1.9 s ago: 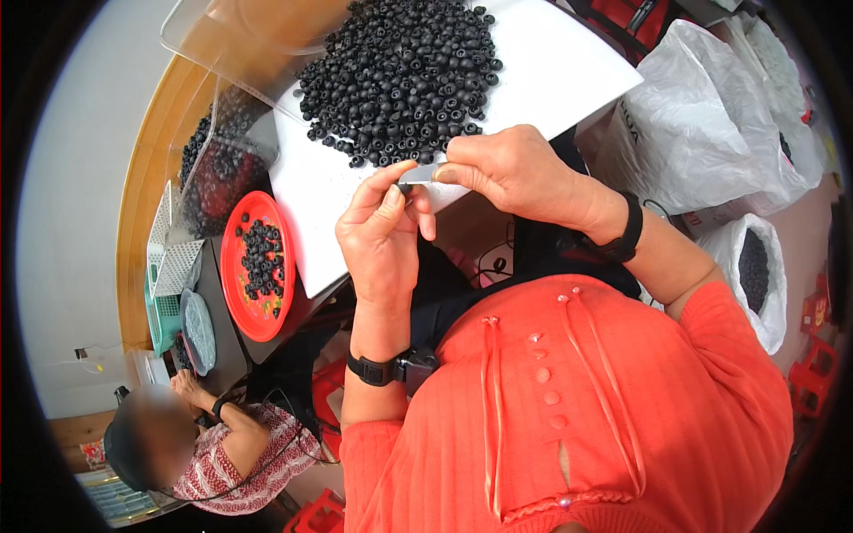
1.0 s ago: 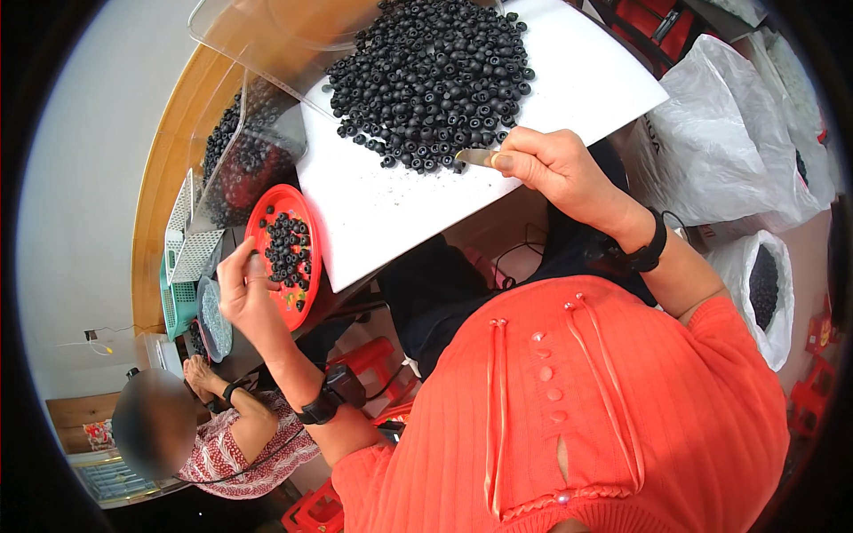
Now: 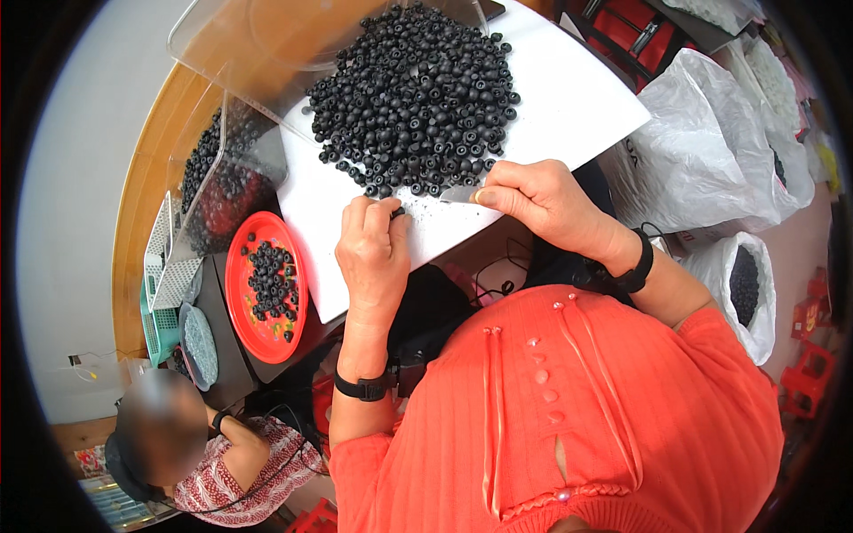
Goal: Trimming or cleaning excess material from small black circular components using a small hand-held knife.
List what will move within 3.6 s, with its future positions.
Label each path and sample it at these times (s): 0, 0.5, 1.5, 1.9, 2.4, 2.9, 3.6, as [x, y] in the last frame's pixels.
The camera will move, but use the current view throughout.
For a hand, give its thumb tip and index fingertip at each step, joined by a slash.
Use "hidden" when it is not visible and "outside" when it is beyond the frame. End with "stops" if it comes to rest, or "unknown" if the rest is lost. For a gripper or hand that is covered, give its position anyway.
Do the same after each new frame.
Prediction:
small knife: [465, 195] [451, 213] [456, 198] [432, 184] [424, 192] stops
left hand: [400, 220]/[396, 205] [387, 217]/[380, 206] [386, 217]/[382, 205] [379, 221]/[379, 203] [391, 217]/[391, 193] [396, 211]/[404, 184] [398, 210]/[405, 184]
right hand: [479, 198]/[498, 202] [461, 210]/[488, 200] [473, 198]/[492, 182] [442, 183]/[464, 165] [443, 196]/[471, 189] stops

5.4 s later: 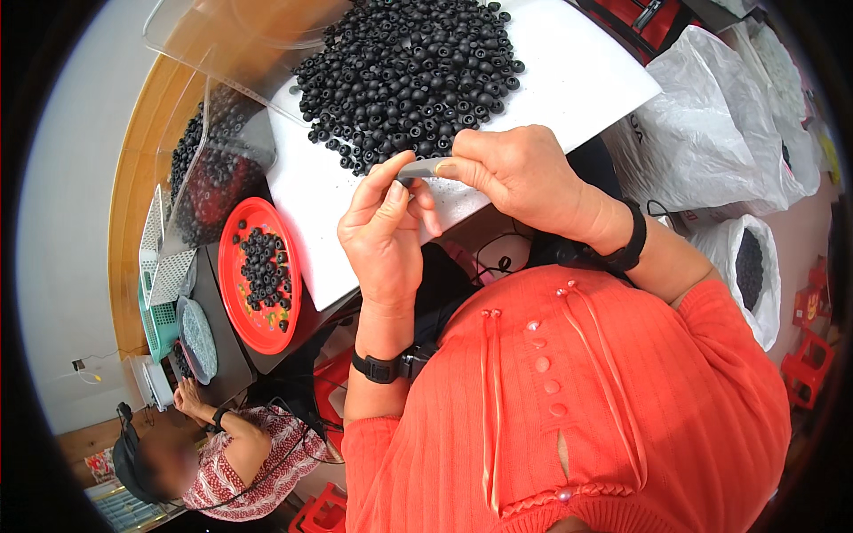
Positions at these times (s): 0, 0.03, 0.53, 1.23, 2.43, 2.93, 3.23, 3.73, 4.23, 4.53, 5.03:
small knife: [428, 167] [427, 168] [443, 149] [449, 153] [448, 154] [446, 155] [448, 154] [431, 161] [452, 156] [446, 167] [435, 159]
small black ring component: hidden hidden hidden [392, 182] [371, 182] [367, 184] [374, 191] [400, 187] [425, 159] [426, 156] [400, 174]
left hand: [396, 183]/[404, 150] [396, 184]/[403, 151] [245, 282]/[239, 264] [382, 189]/[381, 182] [364, 190]/[362, 180] [361, 192]/[357, 184] [375, 195]/[369, 187] [399, 195]/[396, 180] [412, 165]/[421, 143] [415, 164]/[419, 144] [393, 180]/[400, 150]
right hand: [442, 168]/[473, 168] [442, 171]/[473, 170] [460, 154]/[480, 162] [466, 156]/[474, 165] [464, 158]/[477, 167] [464, 159]/[474, 164] [464, 156]/[476, 162] [449, 164]/[469, 168] [470, 163]/[478, 161] [464, 166]/[466, 164] [452, 160]/[478, 161]

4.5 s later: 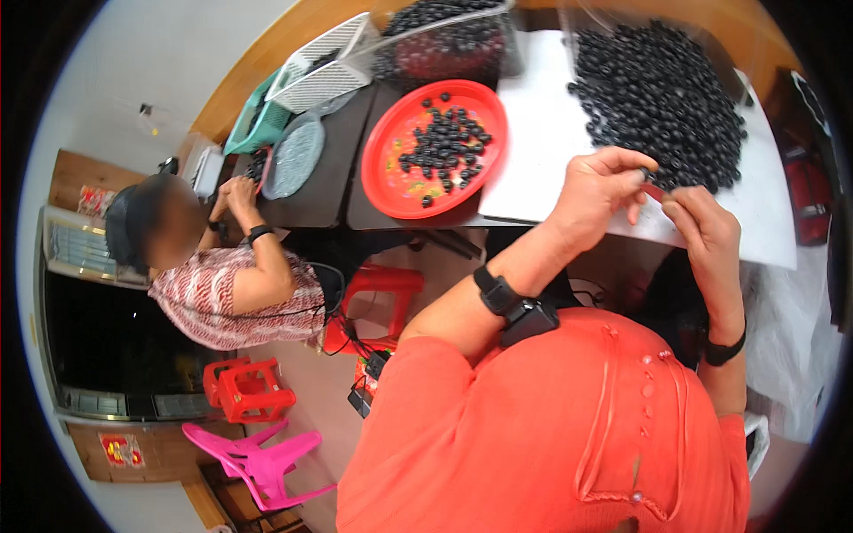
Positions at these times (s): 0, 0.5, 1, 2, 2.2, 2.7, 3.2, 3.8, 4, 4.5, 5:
small knife: [656, 193] [657, 181] [648, 179] [646, 181] [642, 187] [649, 183] [648, 185] [648, 184] [646, 185] [672, 186] [673, 191]
small black ring component: [645, 173] [627, 169] [625, 173] [624, 176] [623, 176] [627, 175] [626, 178] [628, 178] [629, 180] hidden hidden
left hand: [635, 172]/[644, 161] [623, 169]/[636, 154] [623, 178]/[636, 158] [623, 177]/[635, 157] [623, 176]/[637, 161] [625, 177]/[635, 155] [624, 177]/[637, 160] [626, 180]/[638, 159] [628, 180]/[640, 165] [437, 132]/[445, 112] [573, 137]/[573, 128]

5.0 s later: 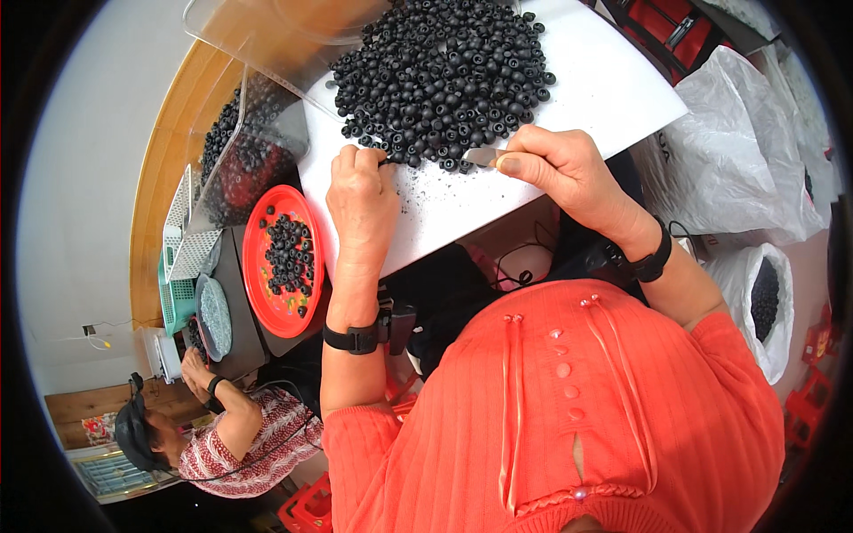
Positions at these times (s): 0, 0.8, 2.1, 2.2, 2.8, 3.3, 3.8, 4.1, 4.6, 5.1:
small knife: [488, 157] [461, 166] [459, 168] [458, 168] [461, 165] [459, 164] [464, 160] [459, 164] [467, 164] [490, 146]
small black ring component: [385, 161] [421, 178] [434, 176] [434, 176] [434, 171] [433, 174] [432, 173] [435, 174] [412, 180] hidden
left hand: [384, 169]/[379, 162] [412, 180]/[424, 157] [425, 181]/[439, 154] [425, 182]/[439, 155] [425, 175]/[439, 146] [421, 177]/[438, 150] [419, 176]/[435, 151] [424, 176]/[438, 149] [401, 185]/[414, 160] [312, 236]/[304, 217]
right hand: [501, 163]/[512, 170] [477, 170]/[504, 173] [476, 172]/[505, 171] [476, 172]/[506, 171] [478, 170]/[504, 168] [478, 170]/[503, 171] [481, 167]/[506, 170] [478, 171]/[503, 172] [481, 171]/[503, 170] [501, 155]/[513, 166]

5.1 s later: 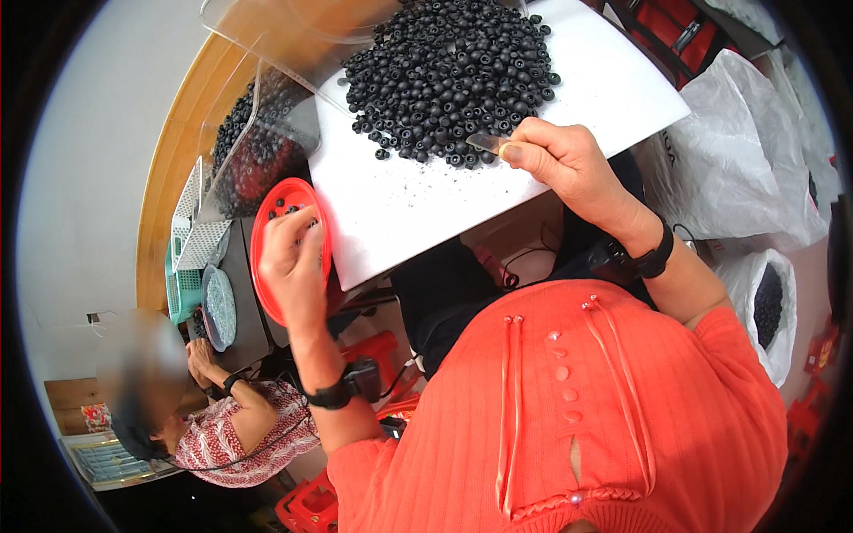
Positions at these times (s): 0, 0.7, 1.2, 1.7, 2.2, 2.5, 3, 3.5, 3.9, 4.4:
small knife: [493, 144] [503, 142] [495, 144] [481, 150] [472, 167] [475, 164] [475, 162] [475, 164] [474, 167] [473, 173]
small black ring component: [381, 155] [379, 168] [378, 176] [417, 185] [434, 186] [446, 179] [456, 173] stops
left hand: [319, 228]/[312, 210] [381, 166]/[380, 158] [383, 178]/[377, 175] [410, 192]/[414, 175] [432, 191]/[434, 170] [436, 180]/[446, 157] [444, 178]/[456, 150] stops
right hand: [504, 152]/[516, 164] [514, 152]/[520, 165] [505, 153]/[516, 163] [495, 159]/[511, 165] [489, 173]/[519, 171] [489, 170]/[520, 169] [490, 166]/[520, 167] [488, 172]/[515, 170] stops

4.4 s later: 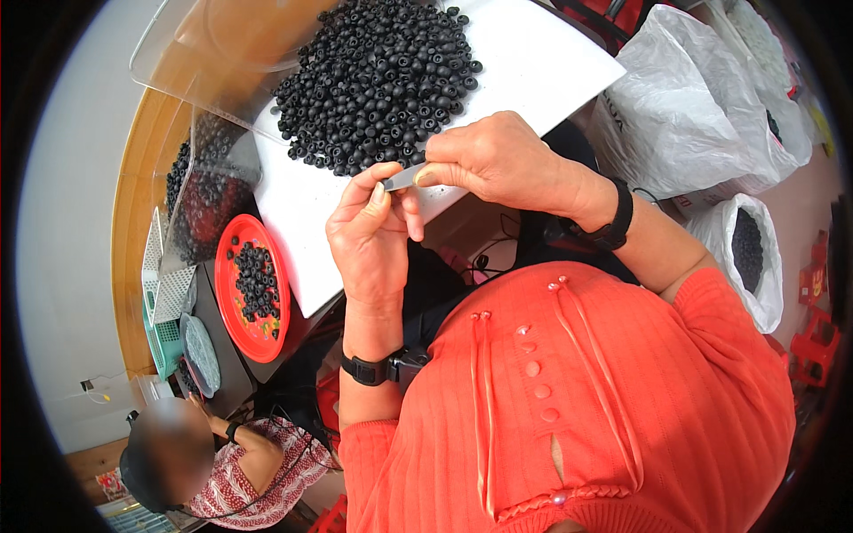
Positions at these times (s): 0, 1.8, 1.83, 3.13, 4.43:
small knife: [408, 177] [446, 134] [447, 134] [447, 137] [400, 173]
small black ring component: hidden hidden hidden [362, 206] [378, 190]
left hand: [379, 187]/[393, 158] [371, 207]/[375, 198] [369, 211]/[372, 202] [361, 217]/[361, 199] [376, 195]/[379, 163]
right hand: [425, 177]/[453, 169] [464, 138]/[464, 154] [463, 138]/[464, 154] [460, 144]/[464, 155] [415, 176]/[452, 171]

